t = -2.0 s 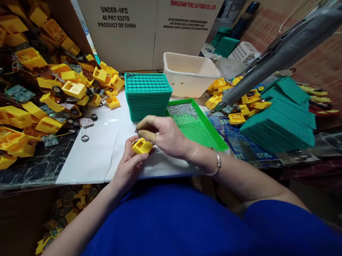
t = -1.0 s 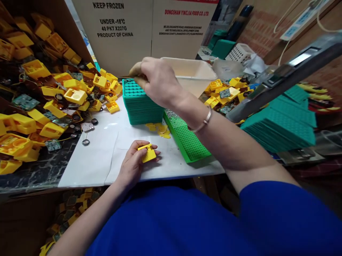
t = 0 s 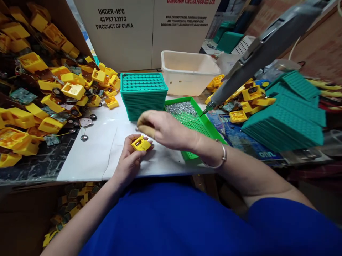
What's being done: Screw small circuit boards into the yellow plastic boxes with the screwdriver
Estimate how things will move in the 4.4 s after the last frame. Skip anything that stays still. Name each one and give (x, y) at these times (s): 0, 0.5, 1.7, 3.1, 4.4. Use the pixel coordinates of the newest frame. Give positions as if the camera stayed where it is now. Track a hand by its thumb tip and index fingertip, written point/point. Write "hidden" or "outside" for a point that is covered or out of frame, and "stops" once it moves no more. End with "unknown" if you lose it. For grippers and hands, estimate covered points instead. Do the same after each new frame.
yellow plastic box: (141, 144) hidden (143, 149) (158, 149) (163, 145)
small yellow battery cover: hidden hidden (151, 139) (159, 145) (165, 142)
right hand: (137, 126)/(138, 127) (144, 144)/(146, 144) (153, 137)/(151, 136) unknown

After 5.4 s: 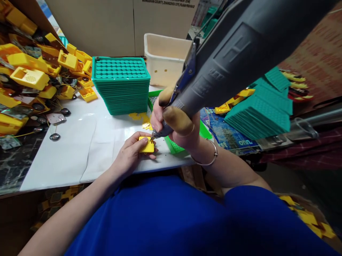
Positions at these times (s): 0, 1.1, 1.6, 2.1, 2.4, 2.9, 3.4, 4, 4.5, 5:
yellow plastic box: (88, 94) (87, 96) (107, 155) (107, 156) (103, 151) (107, 162) (109, 162) (109, 162) (116, 155) (126, 153)
gray electric screwdriver: hidden (241, 41) (252, 66) stops
small circuit board with wired speaker: hidden hidden (107, 144) (105, 144) (119, 134) (128, 142) (125, 139) (113, 135) (114, 138) (138, 130)
left hand: (150, 139)/(151, 137) (87, 104)/(88, 98) (111, 162)/(107, 158) (101, 160)/(108, 158) (114, 155)/(107, 159) (114, 171)/(116, 146) (129, 145)/(133, 135) (114, 136)/(111, 128) (121, 161)/(115, 152) (138, 157)/(128, 141)

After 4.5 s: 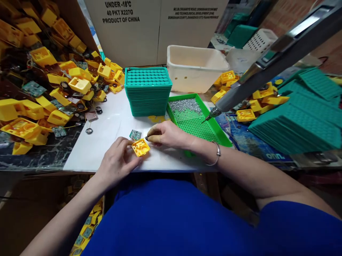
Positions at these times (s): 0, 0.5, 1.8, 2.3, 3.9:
yellow plastic box: (141, 147) (152, 144) (144, 145) (148, 142) (171, 144)
gray electric screwdriver: (273, 63) (273, 63) (273, 63) (273, 63) (291, 42)
small circuit board with wired speaker: (135, 134) (157, 129) (153, 138) hidden (163, 145)
left hand: (140, 156)/(135, 147) (157, 152)/(148, 138) (154, 143)/(148, 138) (155, 147)/(152, 136) (162, 144)/(165, 138)
right hand: (147, 139)/(146, 140) (155, 146)/(155, 146) (156, 144)/(153, 127) (161, 168)/(148, 166) (252, 82)/(272, 51)

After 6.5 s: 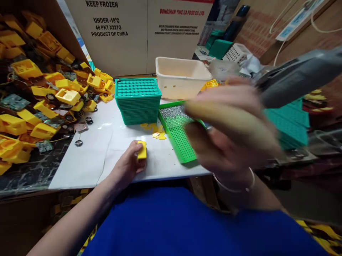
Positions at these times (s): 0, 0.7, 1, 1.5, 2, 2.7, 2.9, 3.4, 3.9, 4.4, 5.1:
yellow plastic box: (142, 150) (129, 152) (133, 154) (137, 150) (135, 152) (138, 149) (138, 149) (139, 151) (138, 152) (140, 153) (143, 154)
teal battery tray: (137, 88) (137, 88) (137, 88) (137, 88) (132, 88) (330, 84) (275, 162) (243, 143) (240, 145) (235, 148) (235, 148)
left hand: (146, 145)/(146, 145) (134, 157)/(130, 145) (141, 160)/(134, 146) (142, 156)/(136, 143) (140, 158)/(135, 144) (143, 155)/(138, 141) (144, 154)/(138, 141) (142, 149)/(139, 142) (139, 149)/(140, 143) (143, 161)/(140, 145) (151, 161)/(144, 145)

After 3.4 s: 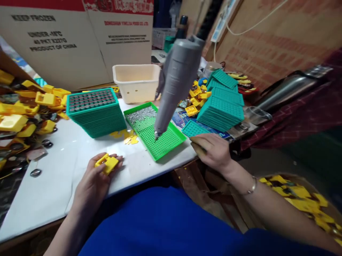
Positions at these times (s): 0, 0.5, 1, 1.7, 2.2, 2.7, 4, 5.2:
yellow plastic box: (107, 164) (105, 165) (107, 166) (111, 165) (111, 167) (108, 171) (115, 168) (129, 161)
gray electric screwdriver: (175, 82) (175, 82) (175, 82) (175, 82) (175, 82) (175, 82) (175, 82) (176, 61)
teal battery tray: (197, 131) (192, 134) (185, 138) stops
small yellow battery cover: hidden hidden hidden hidden hidden (124, 145) (115, 162) (129, 157)
left hand: (108, 161)/(106, 154) (105, 162)/(107, 155) (111, 173)/(107, 157) (120, 170)/(113, 156) (120, 172)/(114, 158) (107, 167)/(112, 161) (118, 162)/(121, 158) (133, 155)/(133, 155)
right hand: (191, 144)/(185, 143) (112, 101)/(111, 106) (107, 102)/(106, 106) (112, 164)/(113, 163) (116, 164)/(115, 164) (120, 143)/(119, 144) (123, 167)/(124, 167) (171, 79)/(175, 67)

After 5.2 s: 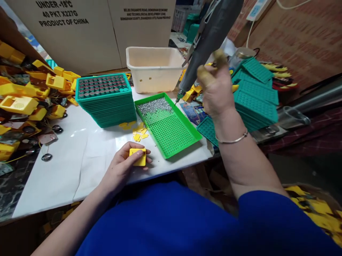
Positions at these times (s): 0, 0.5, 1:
gray electric screwdriver: (208, 39) (174, 56) (172, 64)
right hand: (198, 64)/(204, 48) (146, 82)/(146, 82) (145, 90)/(150, 92)

